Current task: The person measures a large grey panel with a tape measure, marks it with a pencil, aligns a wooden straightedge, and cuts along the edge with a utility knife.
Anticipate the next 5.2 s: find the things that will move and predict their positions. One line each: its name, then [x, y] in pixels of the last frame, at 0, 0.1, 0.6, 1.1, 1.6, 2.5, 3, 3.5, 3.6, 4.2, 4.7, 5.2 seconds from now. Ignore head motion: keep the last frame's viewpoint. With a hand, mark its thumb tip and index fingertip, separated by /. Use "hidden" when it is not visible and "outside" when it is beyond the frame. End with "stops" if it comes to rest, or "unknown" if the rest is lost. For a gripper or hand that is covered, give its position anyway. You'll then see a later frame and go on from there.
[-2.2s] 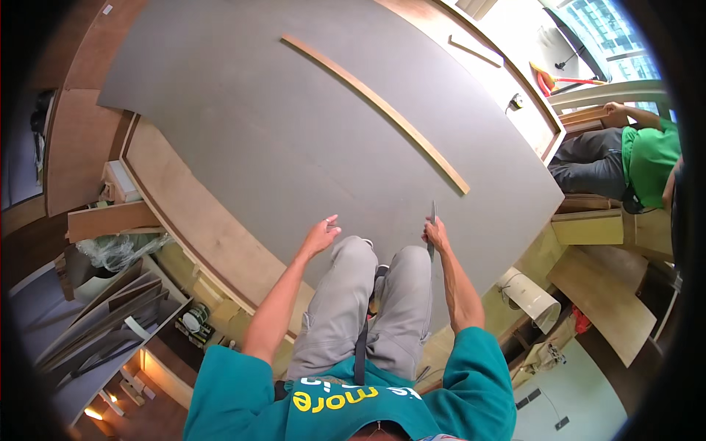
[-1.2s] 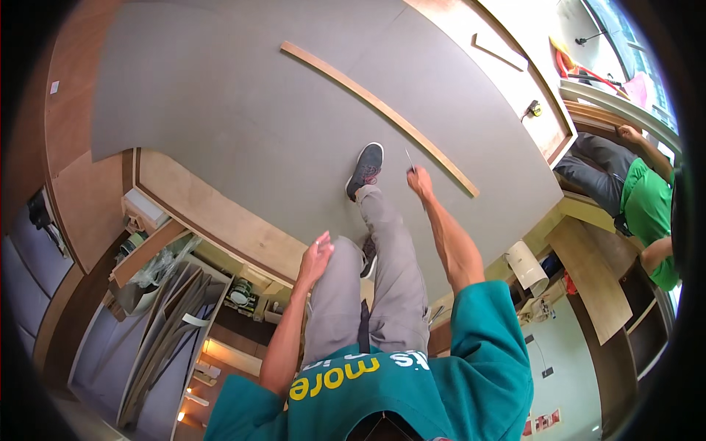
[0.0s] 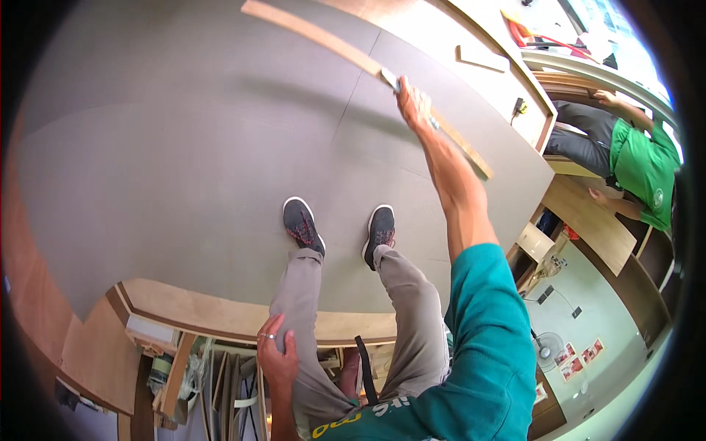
long wooden straightedge: [402, 89] [417, 58] [410, 9] stops
grey utility knife: [402, 89] [415, 58] [341, 187] [427, 241] [360, 355] [239, 377] [120, 326] [199, 330] [191, 328] [179, 329] [168, 342] [150, 340]
large grey laminate panel: [243, 198] [243, 198] [243, 198] [243, 198] [243, 198] [256, 188] [194, 210] [212, 223] [196, 226] [190, 242] [170, 269] [140, 274]
left hand: [288, 334]/[281, 318] [283, 331]/[276, 315] [291, 320]/[284, 306] [243, 353]/[236, 343] [136, 348]/[133, 338] [92, 290]/[97, 283] [81, 340]/[83, 332] [82, 388]/[83, 380] [81, 395]/[79, 385] [81, 405]/[78, 395] [88, 421]/[83, 412] unknown
right hand: [397, 92]/[400, 84] [411, 53]/[414, 48] [335, 188]/[339, 186] [426, 240]/[423, 231] [351, 349]/[352, 355] [233, 372]/[236, 367] [111, 324]/[114, 318] [198, 321]/[200, 319] [196, 319]/[200, 315] [175, 317]/[178, 322] [165, 332]/[167, 336] [142, 328]/[145, 331]

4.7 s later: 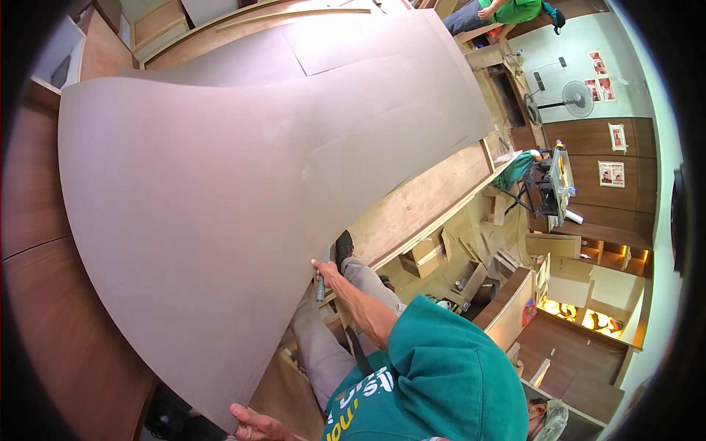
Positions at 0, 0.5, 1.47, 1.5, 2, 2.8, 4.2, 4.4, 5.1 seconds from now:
grey utility knife: [321, 272] [303, 296] [321, 274] [327, 273] [399, 239] [416, 274] [409, 112] [409, 92] [359, 51]
large grey laminate panel: [287, 176] [264, 191] [293, 160] [295, 157] [284, 167] [302, 145] [401, 78] stops
left hand: [230, 406]/[218, 396] [225, 423]/[211, 416] [181, 366]/[183, 367] [178, 359]/[182, 361] [173, 353]/[177, 363] [193, 359]/[187, 368] [409, 99]/[399, 109] [408, 97]/[405, 110] [358, 56]/[355, 55]
right hand: [312, 261]/[316, 265] [289, 284]/[293, 289] [310, 273]/[308, 267] [318, 266]/[316, 261] [391, 237]/[390, 230] [410, 267]/[411, 262] [414, 114]/[412, 119] [403, 98]/[413, 101] [379, 150]/[385, 160]

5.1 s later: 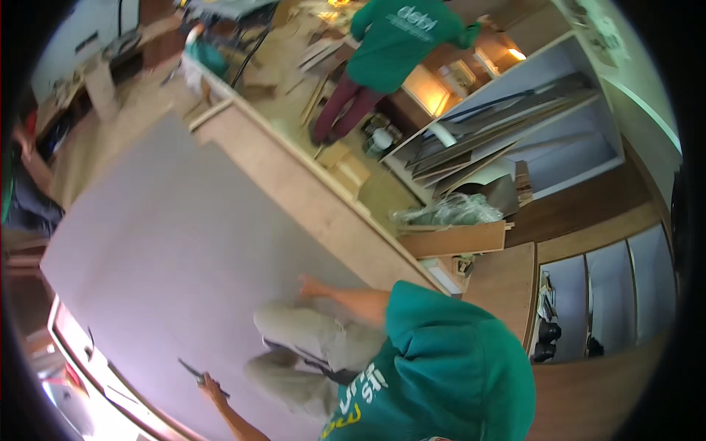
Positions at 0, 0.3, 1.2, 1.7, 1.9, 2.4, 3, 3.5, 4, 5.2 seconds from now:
grey utility knife: [202, 378] [211, 374] [210, 379] [203, 383] [190, 379] [176, 386] [171, 394] stops
large grey laminate panel: [221, 314] [221, 314] [221, 324] [198, 334] stops
yellow tape measure: [88, 353] [88, 353] [88, 353] [88, 353] [88, 353] [88, 353] [88, 353] [88, 353] [88, 365] [118, 299]
left hand: [204, 372]/[206, 377] [210, 372]/[216, 371] [215, 376]/[214, 380] [208, 377]/[209, 380] [195, 377]/[195, 380] [184, 380]/[182, 388] [140, 359]/[136, 362] [146, 358]/[141, 360] [147, 358]/[140, 359] [120, 306]/[122, 304]
right hand: [294, 291]/[294, 275] [301, 271]/[305, 253] [321, 231]/[324, 227] [309, 219]/[314, 204] [276, 233]/[276, 218] [164, 282]/[153, 274] [127, 276]/[123, 274] [78, 330]/[69, 327] [92, 365]/[91, 361] [124, 306]/[112, 298]

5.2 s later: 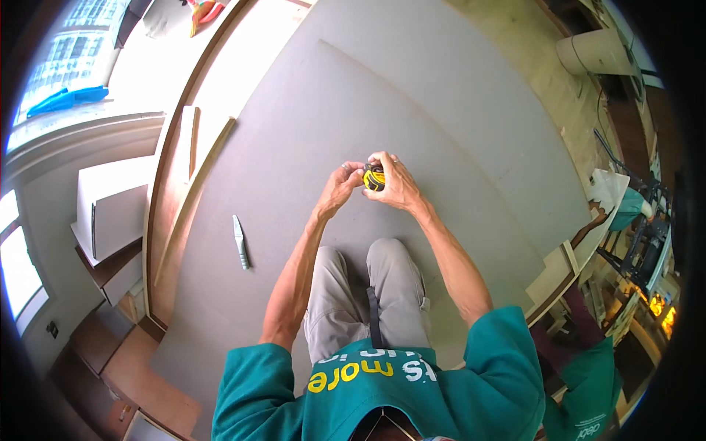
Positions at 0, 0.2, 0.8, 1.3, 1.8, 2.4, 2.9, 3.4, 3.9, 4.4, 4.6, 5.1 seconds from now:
yellow tape measure: [374, 176] [396, 176] [458, 173] [457, 169] [456, 169] [449, 172] [452, 173] [448, 168] [460, 175] stops
left hand: [361, 169]/[364, 166] [374, 167]/[372, 164] [308, 72]/[300, 69] [354, 92]/[353, 82] [376, 90]/[377, 85] [376, 86]/[380, 84] [380, 86]/[381, 81] [371, 82]/[373, 81] [378, 87]/[378, 82] stops
right hand: [366, 190]/[374, 158] [385, 191]/[394, 158] [450, 178]/[454, 164] [449, 173]/[456, 158] [449, 172]/[461, 156] [443, 172]/[459, 159] [492, 161]/[509, 141] [549, 251]/[551, 233] [441, 148]/[443, 148] stops

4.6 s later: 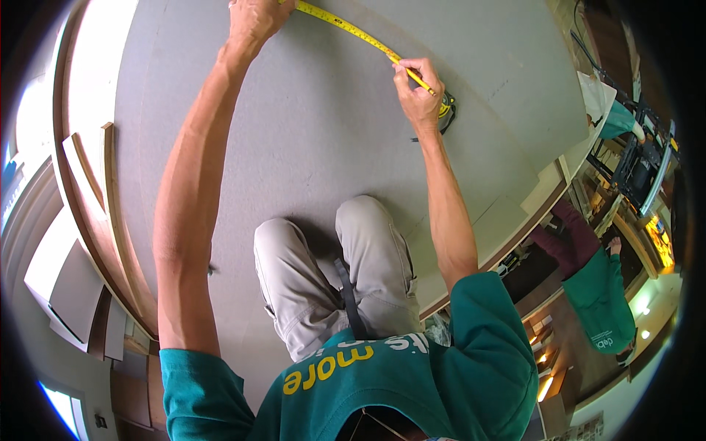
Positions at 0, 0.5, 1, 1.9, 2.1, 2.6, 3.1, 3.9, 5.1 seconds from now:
yellow tape measure: [445, 107] [444, 107] [443, 105] [441, 103] [467, 150] [399, 200] [442, 237] [445, 262] [445, 262]
yellow pencil: [414, 75] [412, 75] [410, 78] [432, 94] [440, 136] [395, 184] [438, 210] [507, 243] [457, 216]
left hand: outside outside outside outside [292, 23]/[301, 13] [333, 170]/[342, 163] [310, 219]/[313, 206] [325, 265]/[326, 254] [311, 255]/[307, 246]
right hand: [399, 68]/[404, 66] [398, 69]/[402, 66] [397, 71]/[400, 69] [413, 92]/[436, 76] [421, 132]/[444, 110] [373, 186]/[390, 163] [427, 208]/[444, 203] [505, 248]/[505, 237] [446, 223]/[451, 213]

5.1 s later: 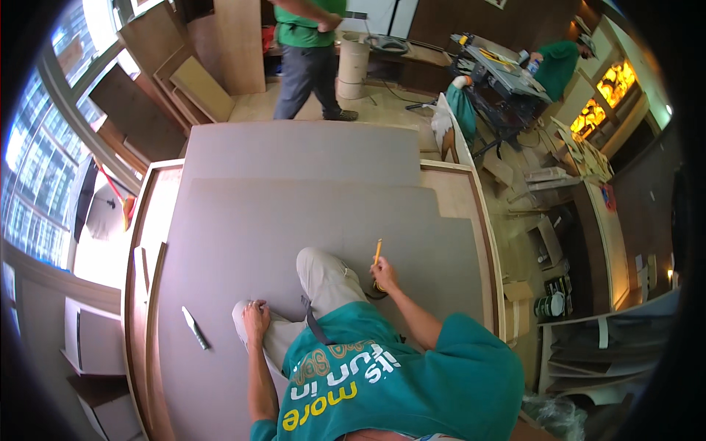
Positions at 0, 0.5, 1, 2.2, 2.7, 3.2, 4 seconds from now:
long wooden straightedge: [151, 336] [151, 336] [151, 336] [151, 336] [151, 336] [151, 336] [161, 313]
yellow pencil: [377, 255] [426, 201] [367, 243] hidden hidden hidden hidden
left hand: [266, 307]/[263, 303] [267, 307]/[264, 302] [264, 305]/[261, 301] [263, 300]/[261, 297] [239, 326]/[236, 324] [214, 337]/[202, 343] [224, 343]/[216, 345]
right hand: [373, 264]/[374, 258] [417, 208]/[423, 201] [361, 254]/[364, 246] [578, 333]/[611, 312] [443, 135]/[410, 115] [267, 289]/[263, 286] [165, 294]/[162, 294]

